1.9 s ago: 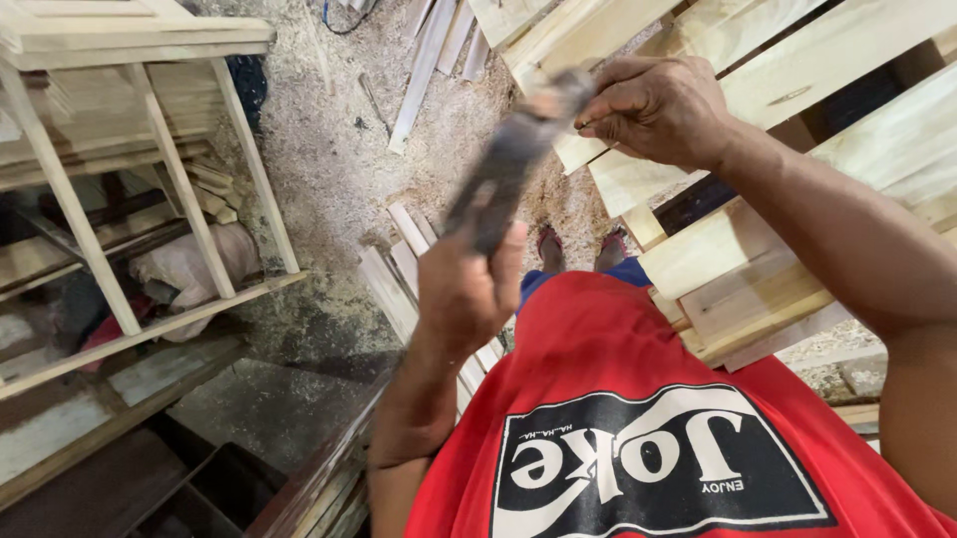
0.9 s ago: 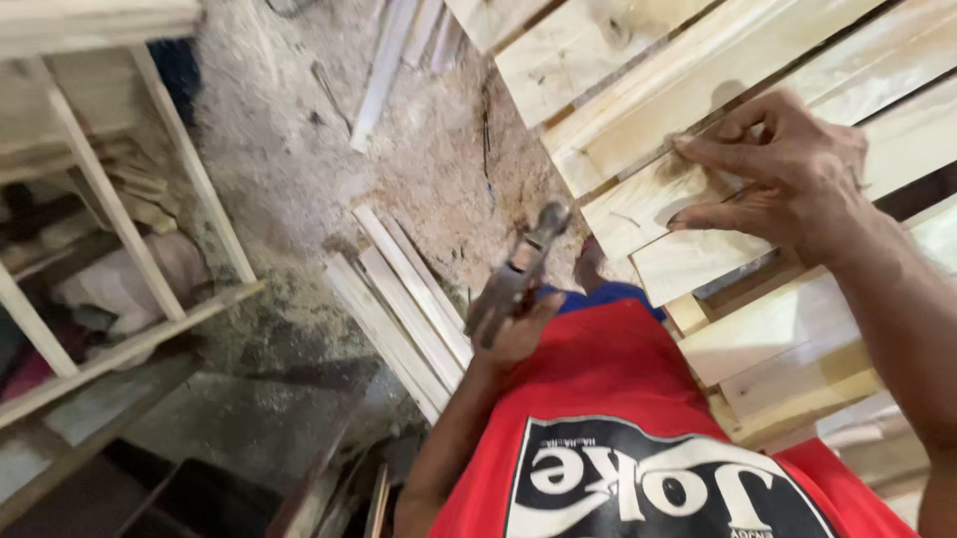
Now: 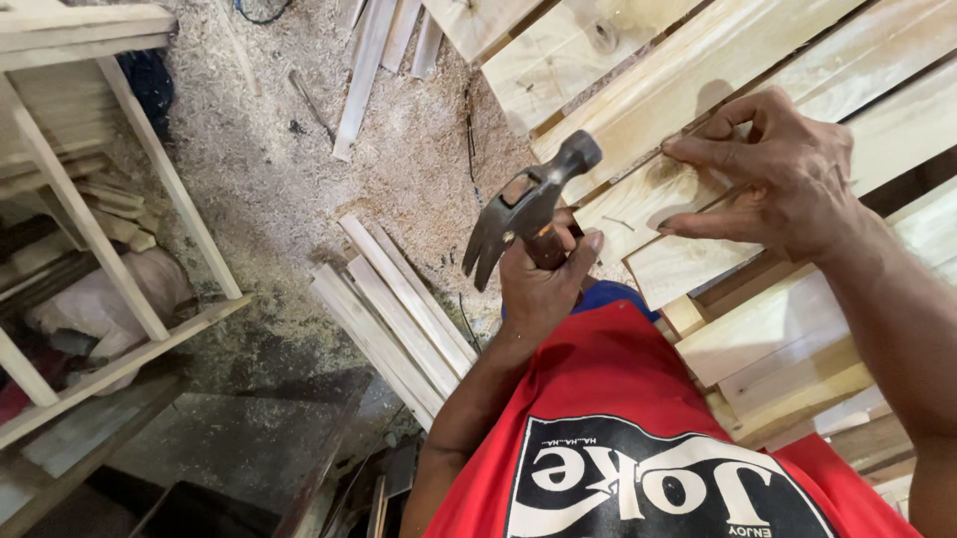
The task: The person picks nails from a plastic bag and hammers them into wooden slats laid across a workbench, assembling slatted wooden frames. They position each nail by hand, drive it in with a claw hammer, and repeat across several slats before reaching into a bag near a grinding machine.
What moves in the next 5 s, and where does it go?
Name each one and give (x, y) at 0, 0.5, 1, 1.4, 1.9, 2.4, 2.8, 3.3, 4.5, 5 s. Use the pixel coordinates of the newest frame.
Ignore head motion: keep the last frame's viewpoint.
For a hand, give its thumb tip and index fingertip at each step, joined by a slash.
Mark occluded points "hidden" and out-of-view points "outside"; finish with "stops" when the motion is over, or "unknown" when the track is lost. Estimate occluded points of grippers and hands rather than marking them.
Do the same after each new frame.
claw hammer: (534, 221) (532, 212) (572, 280) outside (544, 223) (570, 230) (661, 191) (635, 208) (567, 214) (565, 241)
bunch of nails: hidden hidden hidden hidden hidden (730, 131) (672, 194) (701, 186) hidden hidden
steel nail: hidden hidden hidden hidden hidden hidden hidden hidden (722, 220) (723, 266)
pale wooden slat with a dark knot: (822, 87) (818, 95) (772, 184) (740, 218) (734, 238) stops
left hand: (596, 239)/(572, 250) (587, 237)/(567, 230) (577, 324)/(568, 302) (576, 434)/(574, 403) (558, 266)/(532, 245) (632, 256)/(597, 249) (697, 225)/(662, 210) (659, 243)/(630, 240) (624, 239)/(590, 246) (624, 255)/(591, 259)
right hand: (675, 235)/(679, 147) (672, 227)/(675, 141) (628, 199)/(634, 118) (610, 188)/(615, 108) (629, 122)/(625, 83) (738, 93)/(739, 98) (682, 174)/(673, 154) (697, 168)/(699, 148) (704, 141)/(714, 129) (685, 180)/(696, 176)

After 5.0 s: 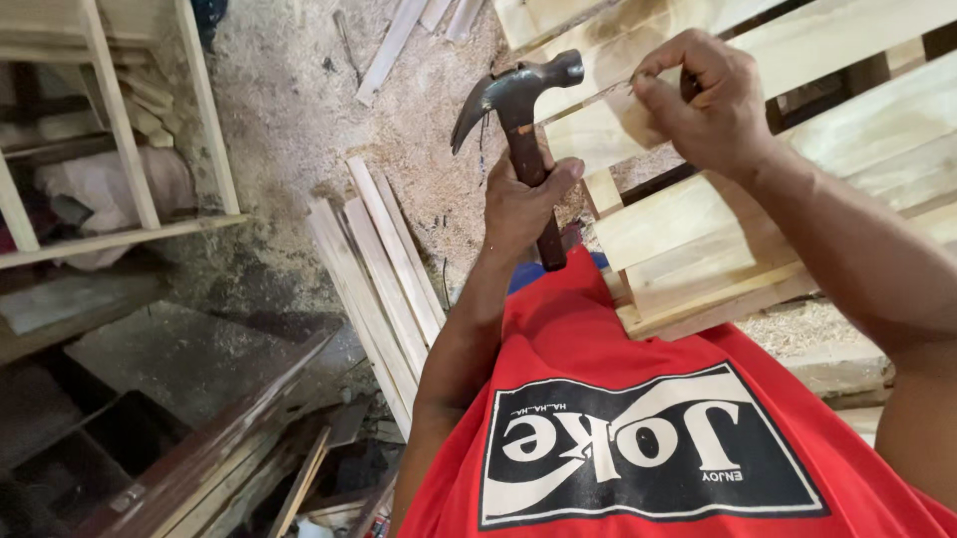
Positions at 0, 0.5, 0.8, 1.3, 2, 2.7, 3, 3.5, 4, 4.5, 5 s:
claw hammer: (523, 140) (477, 166) (433, 200) (551, 169) (496, 119) (525, 174) (521, 184) (518, 170) (479, 178) (473, 192) (487, 299)
steel nail: (621, 84) (572, 135) (574, 132) (572, 141) (570, 152) (570, 152) (570, 152) (570, 152) (570, 152) (570, 152) hidden
pale wooden slat with a small knot: (792, 52) (792, 52) (792, 52) (792, 52) (769, 54) (726, 48) (720, 57) (721, 46) (740, 68) (749, 85) (724, 89)
left hand: (575, 164)/(546, 167) (511, 183)/(502, 185) (465, 228)/(456, 220) (538, 218)/(518, 196) (549, 166)/(518, 149) (573, 195)/(546, 195) (571, 203)/(546, 202) (568, 195)/(545, 193) (523, 202)/(509, 197) (501, 256)/(486, 225) (538, 277)/(524, 262)
right hand: (637, 84)/(649, 83) (576, 130)/(580, 122) (571, 125)/(575, 118) (574, 132)/(591, 124) (603, 177)/(609, 102) (618, 220)/(626, 131) (616, 222)/(622, 137) (612, 218)/(619, 127) (615, 214)/(622, 130) (600, 192)/(606, 110) (582, 179)/(591, 102)

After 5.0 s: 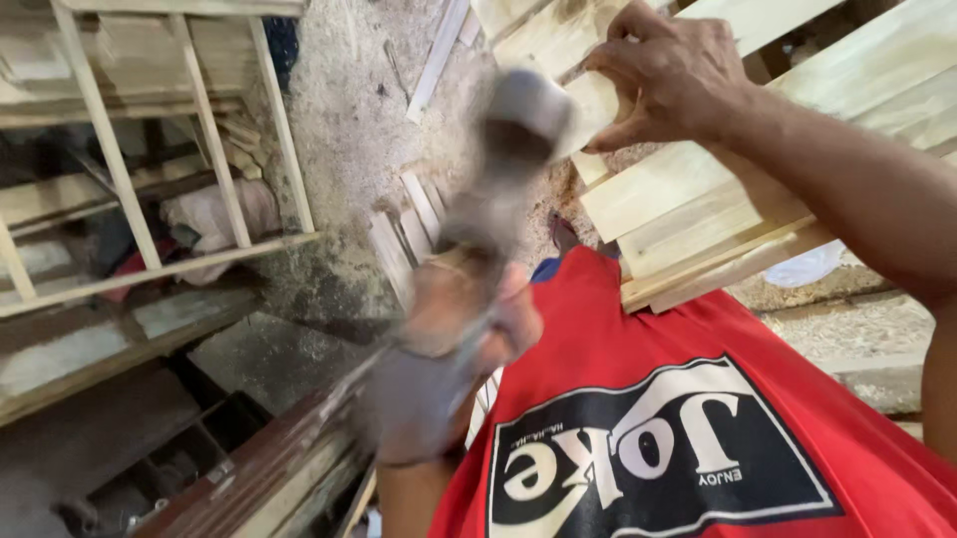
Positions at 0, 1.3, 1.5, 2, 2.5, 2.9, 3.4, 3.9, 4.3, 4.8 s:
claw hammer: (464, 269) (563, 171) (552, 178) (568, 172) (585, 150) (595, 145) (544, 180) (583, 129) (611, 139) (595, 124)
bunch of nails: hidden (845, 98) (855, 123) (819, 94) (789, 84) (771, 98) (734, 116) (658, 148) (645, 158) (676, 170)
pale wooden slat with a small knot: (733, 18) (650, 85) stops
left hand: (516, 243)/(502, 229) (608, 212)/(587, 205) (606, 216)/(585, 207) (614, 228)/(584, 195) (623, 205)/(595, 153) (627, 198)/(596, 177) (585, 210)/(560, 202) (624, 178)/(582, 145) (629, 177)/(609, 134) (630, 150)/(615, 130)
right hand: (599, 152)/(600, 68) (864, 87)/(859, 51) (873, 105)/(870, 79) (828, 83)/(824, 56) (810, 58)/(814, 57) (783, 70)/(779, 58) (743, 71)/(731, 61) (656, 124)/(641, 113) (654, 129)/(640, 116) (672, 114)/(669, 123)

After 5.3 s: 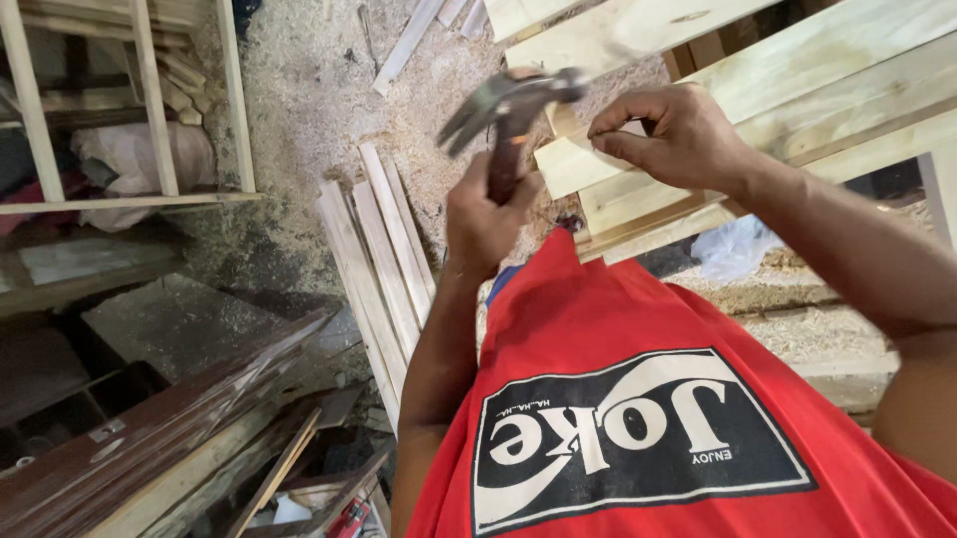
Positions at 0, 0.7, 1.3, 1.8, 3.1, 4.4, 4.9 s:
claw hammer: (508, 143) (477, 199) (548, 206) (499, 202) (529, 171) (516, 185) (460, 200)
steel nail: (591, 138) (579, 164) (578, 170) stops
plain pale wooden slat: (770, 72) (770, 72) (770, 72) (770, 72) (733, 81) (721, 108) (710, 123)
left hand: (538, 175)/(518, 173) (495, 231)/(488, 234) (545, 249)/(523, 236) (536, 229)/(511, 201) (568, 210)/(547, 207) (555, 220)/(536, 215) (486, 236)/(479, 221)
right hand: (599, 144)/(597, 133) (586, 167)/(582, 156) (597, 173)/(591, 161) (602, 180)/(595, 170) (627, 220)/(633, 145) (620, 232)/(621, 157) (629, 225)/(630, 156)

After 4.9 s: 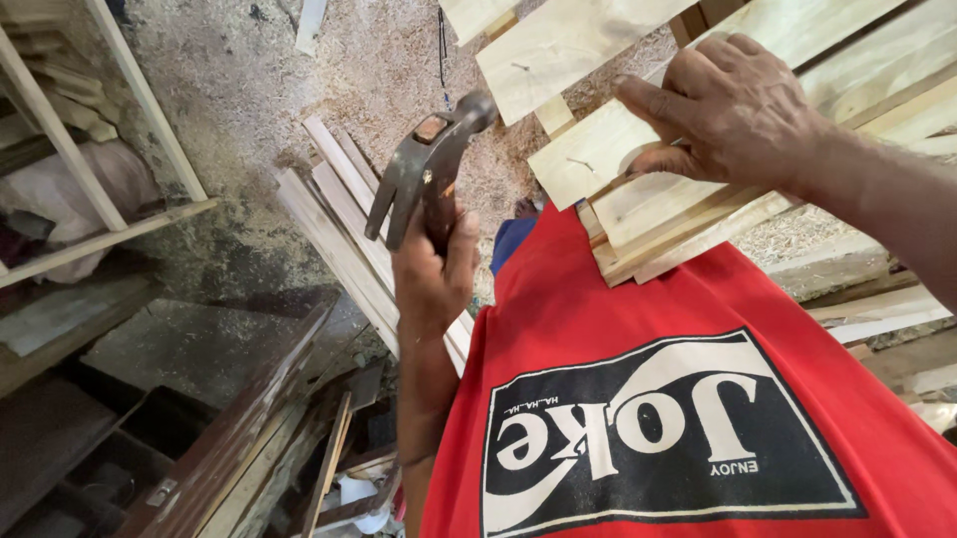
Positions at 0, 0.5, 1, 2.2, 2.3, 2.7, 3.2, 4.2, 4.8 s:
claw hammer: (435, 182) (505, 202) (532, 284) (464, 259) (493, 256) (490, 261) (457, 159) (352, 137) outside
plain pale wooden slat: (733, 57) (733, 46) (727, 46) (711, 40) (719, 31) (711, 34) (726, 32) stops
left hand: (474, 218)/(462, 201) (511, 248)/(496, 224) (536, 300)/(514, 267) (505, 275)/(496, 230) (520, 242)/(506, 207) (533, 243)/(508, 212) (483, 209)/(470, 204) (403, 222)/(377, 166) (467, 90)/(467, 57)
right hand: (632, 175)/(622, 92) (629, 158)/(623, 75) (635, 160)/(628, 78) (601, 137)/(588, 55) (596, 135)/(584, 54) (590, 132)/(580, 47) (700, 64)/(705, 39) (803, 69)/(791, 69) (891, 145)/(897, 127)

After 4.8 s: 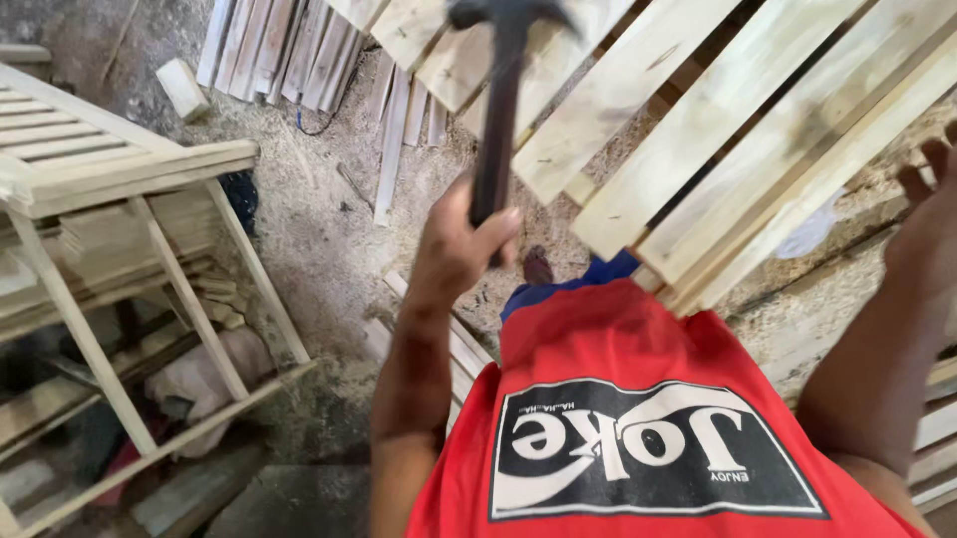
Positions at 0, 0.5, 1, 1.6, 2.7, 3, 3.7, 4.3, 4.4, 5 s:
claw hammer: (501, 97) outside outside outside outside outside hidden hidden hidden hidden
left hand: (512, 214)/(507, 192) (629, 34)/(613, 15) (665, 162)/(662, 95) (772, 383)/(765, 356) outside outside outside outside outside outside
right hand: (945, 156)/(942, 141) (771, 179)/(772, 161) (725, 329)/(723, 301) (715, 453)/(704, 454) outside outside outside outside outside outside

